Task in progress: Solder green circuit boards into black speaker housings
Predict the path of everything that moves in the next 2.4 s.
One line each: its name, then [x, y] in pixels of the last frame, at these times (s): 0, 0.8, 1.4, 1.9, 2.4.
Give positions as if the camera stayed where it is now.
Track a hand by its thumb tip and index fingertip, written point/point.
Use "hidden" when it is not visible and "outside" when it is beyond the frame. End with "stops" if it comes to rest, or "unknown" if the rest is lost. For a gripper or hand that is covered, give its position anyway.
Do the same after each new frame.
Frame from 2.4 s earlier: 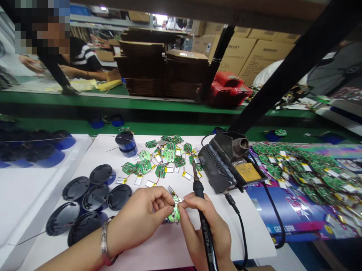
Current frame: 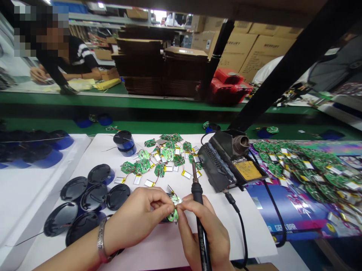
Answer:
black soldering iron: [200, 216] [188, 219] [193, 216] [196, 221] [194, 224]
left hand: [173, 206]/[175, 216] [165, 208]/[169, 217] [165, 210]/[170, 220] [170, 214]/[174, 225] [170, 216]/[175, 226]
right hand: [184, 211]/[182, 207] [177, 215]/[172, 205] [180, 215]/[177, 203] [186, 221]/[180, 212] [184, 225]/[180, 217]

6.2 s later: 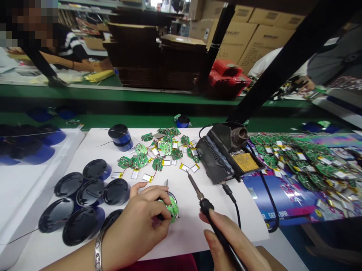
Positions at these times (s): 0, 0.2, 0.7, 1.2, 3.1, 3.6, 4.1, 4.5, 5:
black soldering iron: [214, 221] [204, 218] [196, 220] [195, 221] hidden hidden hidden [200, 216] [203, 211]
left hand: [162, 216]/[170, 225] [163, 215]/[170, 225] [159, 213]/[167, 224] [158, 209]/[161, 220] [158, 208]/[159, 214] [157, 211]/[160, 213] [158, 211]/[159, 215] [161, 207]/[159, 216] [165, 213]/[167, 206]
right hand: [211, 229]/[211, 214] [195, 224]/[185, 213] [182, 223]/[179, 215] [186, 224]/[185, 208] unknown

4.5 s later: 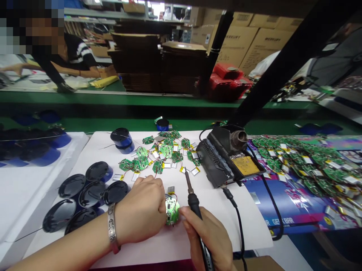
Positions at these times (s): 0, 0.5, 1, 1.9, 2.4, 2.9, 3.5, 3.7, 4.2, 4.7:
black soldering iron: [198, 220] [201, 215] [196, 203] [194, 172] [196, 172] [194, 170] [193, 169] [193, 169] [191, 169] [195, 169]
green circuit board with battery: [172, 210] [167, 212] [139, 109] [87, 110] stops
round black speaker housing: hidden [162, 214] [133, 181] [73, 111] stops
left hand: [160, 209]/[157, 219] [164, 216]/[166, 209] [147, 116]/[144, 112] [138, 146]/[140, 149] [144, 144]/[141, 149] [145, 142]/[143, 147] [144, 141]/[141, 146] [144, 141]/[141, 146] [144, 140]/[141, 145] [139, 141]/[139, 144]
right hand: [191, 221]/[183, 210] [194, 213]/[190, 203] [193, 208]/[186, 201] [185, 160]/[183, 160] [188, 160]/[186, 163] [188, 159]/[186, 162] [187, 160]/[185, 162] [187, 160]/[185, 162] [184, 160]/[182, 161] [188, 161]/[186, 157]

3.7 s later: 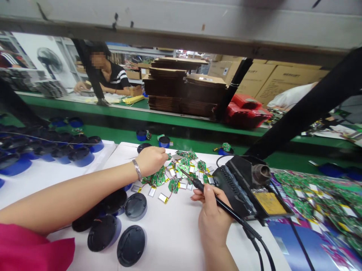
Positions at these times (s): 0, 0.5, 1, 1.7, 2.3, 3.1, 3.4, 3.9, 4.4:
black soldering iron: [213, 196] [210, 195] [214, 197] [236, 221] [251, 235] [237, 237] [226, 237] [234, 240] [215, 246]
round black speaker housing: [131, 245] [131, 245] [131, 245] [138, 252] [177, 223] [177, 223] [177, 223] [178, 223] [175, 233]
green circuit board with battery: [174, 185] [174, 185] [174, 185] [174, 185] [176, 185] [183, 190] [189, 209] [198, 210] [187, 222]
left hand: [166, 158]/[162, 162] [165, 158]/[161, 162] [161, 158]/[160, 160] [134, 270]/[147, 241] [177, 188]/[172, 184] [170, 191]/[171, 194] [176, 197]/[177, 203] [167, 218]/[177, 215] [177, 225]/[185, 233]
right hand: [207, 185]/[204, 187] [205, 185]/[201, 185] [208, 187]/[205, 182] [224, 208]/[227, 199] [240, 227]/[238, 212] [215, 220]/[214, 210] [205, 215]/[205, 201] [208, 221]/[211, 211] [196, 237]/[198, 223]

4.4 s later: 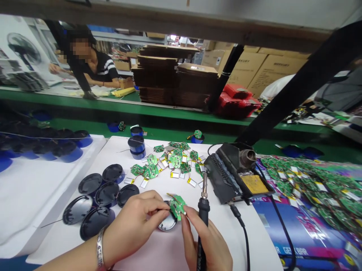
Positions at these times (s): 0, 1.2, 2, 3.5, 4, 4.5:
black soldering iron: [203, 224] [196, 223] [196, 225] hidden hidden [210, 228]
green circuit board with battery: [178, 206] [171, 214] stops
left hand: [168, 210]/[176, 216] [171, 215]/[176, 223] [167, 215]/[168, 226] [164, 223]/[167, 231] stops
right hand: [186, 219]/[187, 206] [181, 217]/[182, 206] [183, 224]/[180, 210] unknown

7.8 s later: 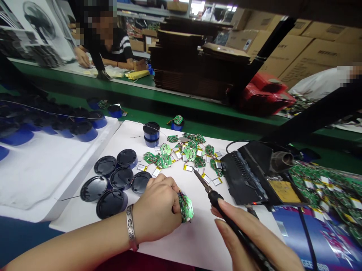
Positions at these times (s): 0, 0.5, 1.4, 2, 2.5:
black soldering iron: [229, 218] [213, 226] [218, 217] hidden hidden
round black speaker housing: [178, 208] [179, 214] [151, 111] [144, 109] [144, 109]
green circuit board with battery: [186, 208] [187, 210] [161, 108] [151, 111] [151, 111]
round black speaker housing: [141, 182] [141, 182] [141, 182] [141, 182] [174, 197]
left hand: [175, 214]/[178, 222] [185, 228]/[180, 220] [158, 107]/[154, 103] [163, 151]/[159, 140] [173, 199]/[173, 187]
right hand: [220, 224]/[217, 204] [203, 225]/[197, 214] [208, 214]/[208, 206] unknown

